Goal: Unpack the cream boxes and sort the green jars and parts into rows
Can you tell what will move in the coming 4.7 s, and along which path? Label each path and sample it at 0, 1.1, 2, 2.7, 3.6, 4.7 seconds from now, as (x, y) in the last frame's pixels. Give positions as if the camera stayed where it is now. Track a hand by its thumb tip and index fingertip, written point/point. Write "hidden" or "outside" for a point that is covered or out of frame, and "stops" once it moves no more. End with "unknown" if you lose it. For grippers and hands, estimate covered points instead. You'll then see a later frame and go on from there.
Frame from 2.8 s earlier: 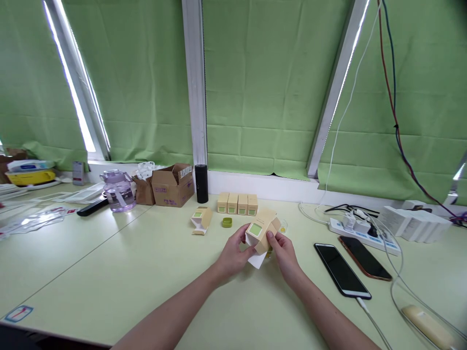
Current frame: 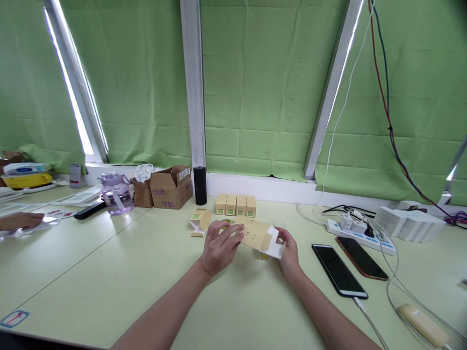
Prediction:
cream carton with green label: (254, 234) (210, 220) (211, 222) (212, 220) (207, 222) (207, 222)
green jar lid: hidden (264, 246) (264, 246) (264, 246) (259, 235) (259, 235)
clear jar with yellow mark: (262, 256) (262, 256) (262, 256) (262, 256) (263, 241) (264, 239)
left hand: (240, 238)/(241, 239) (206, 216)/(200, 218) (201, 223)/(204, 216) (207, 225)/(209, 216) (233, 223)/(238, 222) (251, 235)/(252, 231)

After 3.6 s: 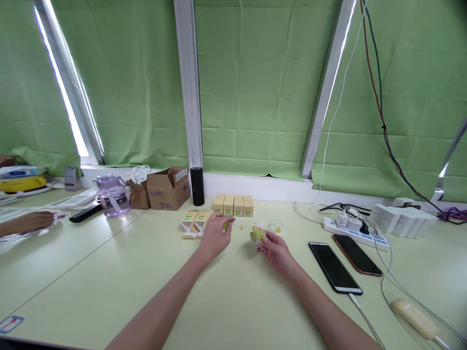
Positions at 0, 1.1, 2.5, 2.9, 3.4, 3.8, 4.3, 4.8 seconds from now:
green jar lid: (256, 234) (256, 234) (253, 239) (251, 238) (235, 227) stops
clear jar with yellow mark: (260, 240) (261, 238) (257, 242) (257, 240) (258, 235) (287, 213) (285, 225) (283, 225)
small gold lid handle: hidden (250, 231) (247, 238) (246, 237) (229, 227) stops
left hand: (230, 224)/(235, 222) (248, 235)/(249, 231) (246, 239)/(248, 242) (243, 237)/(246, 240) (232, 223)/(229, 230) stops
right hand: (263, 237)/(257, 232) (261, 238)/(265, 229) (254, 249)/(259, 228) (254, 248)/(259, 228) (261, 244)/(263, 225) (287, 221)/(284, 209) (290, 231)/(283, 220) (281, 230)/(276, 220)

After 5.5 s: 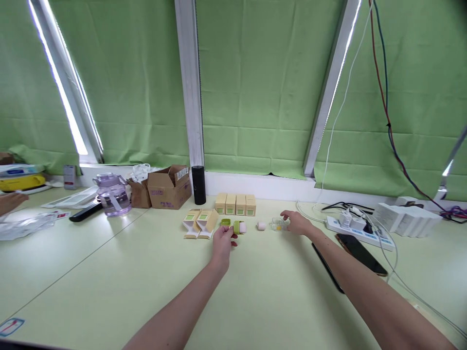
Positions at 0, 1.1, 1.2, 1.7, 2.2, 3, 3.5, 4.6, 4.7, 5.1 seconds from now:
green jar lid: (237, 227) (252, 231) (255, 230) (258, 231) (249, 235) stops
pale pink jar insert: (242, 227) (258, 231) (261, 230) (263, 229) (255, 233) (255, 238) (256, 238) (257, 237) stops
small gold lid handle: (231, 228) (244, 229) (245, 229) hidden hidden hidden hidden hidden hidden hidden
left hand: (236, 226)/(233, 231) (241, 225)/(241, 238) (239, 225)/(240, 238) (241, 226)/(238, 231) (250, 232)/(248, 228) (253, 238)/(253, 232) (250, 240)/(254, 233) (249, 246)/(254, 231) (251, 247)/(254, 230) (257, 241)/(254, 230)
right hand: (291, 228)/(281, 217) (255, 240)/(254, 227) (256, 237)/(256, 228) (262, 233)/(259, 230) (254, 240)/(257, 228) (258, 243)/(252, 233) (259, 242)/(252, 235) (259, 242)/(255, 234) (258, 241)/(255, 233) (258, 236)/(256, 232)

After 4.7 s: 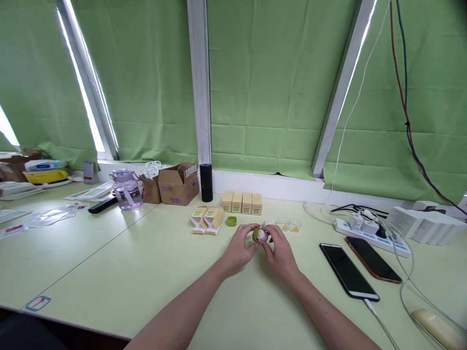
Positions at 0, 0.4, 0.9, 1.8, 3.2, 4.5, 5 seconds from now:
green jar lid: (256, 234) (256, 232) (253, 227) (244, 221) (242, 220) (246, 223) (263, 235)
pale pink jar insert: (262, 234) (264, 233) (271, 227) (275, 223) (265, 221) hidden (268, 221)
left hand: (256, 244)/(260, 228) (262, 239)/(259, 228) (255, 232)/(252, 220) (246, 224)/(240, 215) (244, 223)/(238, 215) (250, 229)/(243, 219) (264, 246)/(257, 233)
right hand: (264, 239)/(261, 231) (263, 234)/(262, 230) (276, 226)/(269, 227) (271, 227)/(275, 216) (270, 224)/(266, 221) (263, 236)/(260, 229) (263, 245)/(266, 228)

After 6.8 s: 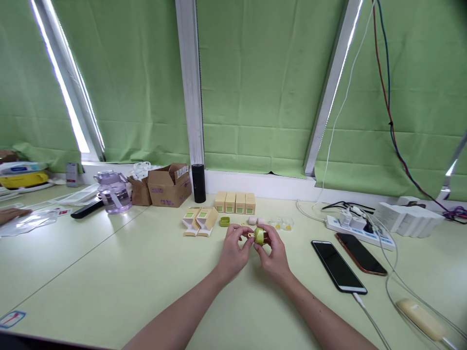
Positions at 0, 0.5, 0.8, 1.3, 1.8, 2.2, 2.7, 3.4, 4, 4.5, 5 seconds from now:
right hand: (257, 244)/(257, 228) (256, 243)/(257, 225) (256, 243)/(255, 227) (255, 244)/(254, 228) (260, 236)/(258, 222) (262, 239)/(260, 225) (262, 242)/(255, 231) (265, 239)/(255, 238) (266, 238)/(259, 241) stops

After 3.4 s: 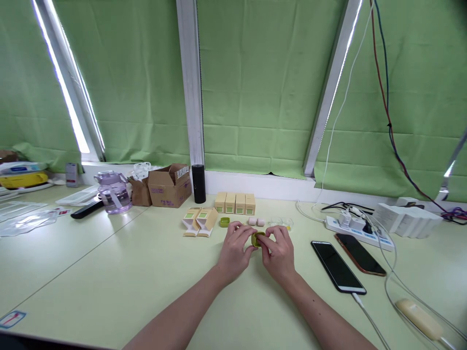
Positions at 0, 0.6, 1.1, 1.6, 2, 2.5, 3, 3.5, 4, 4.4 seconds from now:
green jar lid: (256, 239) (257, 239) (257, 237) (257, 236) (256, 236) (247, 227) (230, 216) (228, 215) (225, 214) (224, 213)
small gold lid handle: hidden hidden hidden hidden hidden (259, 238) (258, 227) (243, 222) hidden hidden
left hand: (253, 244)/(258, 232) (252, 244)/(259, 233) (253, 243)/(257, 230) (252, 242)/(256, 229) (252, 241)/(255, 229) (244, 233)/(244, 221) (232, 222)/(226, 212) (231, 220)/(223, 212) (229, 218)/(221, 212) (227, 215)/(222, 212)
right hand: (265, 240)/(255, 239) (266, 239)/(259, 242) (265, 238)/(259, 242) (264, 238)/(259, 242) (264, 239)/(258, 241) (265, 238)/(260, 240) (263, 228)/(259, 229) (247, 222)/(243, 224) stops

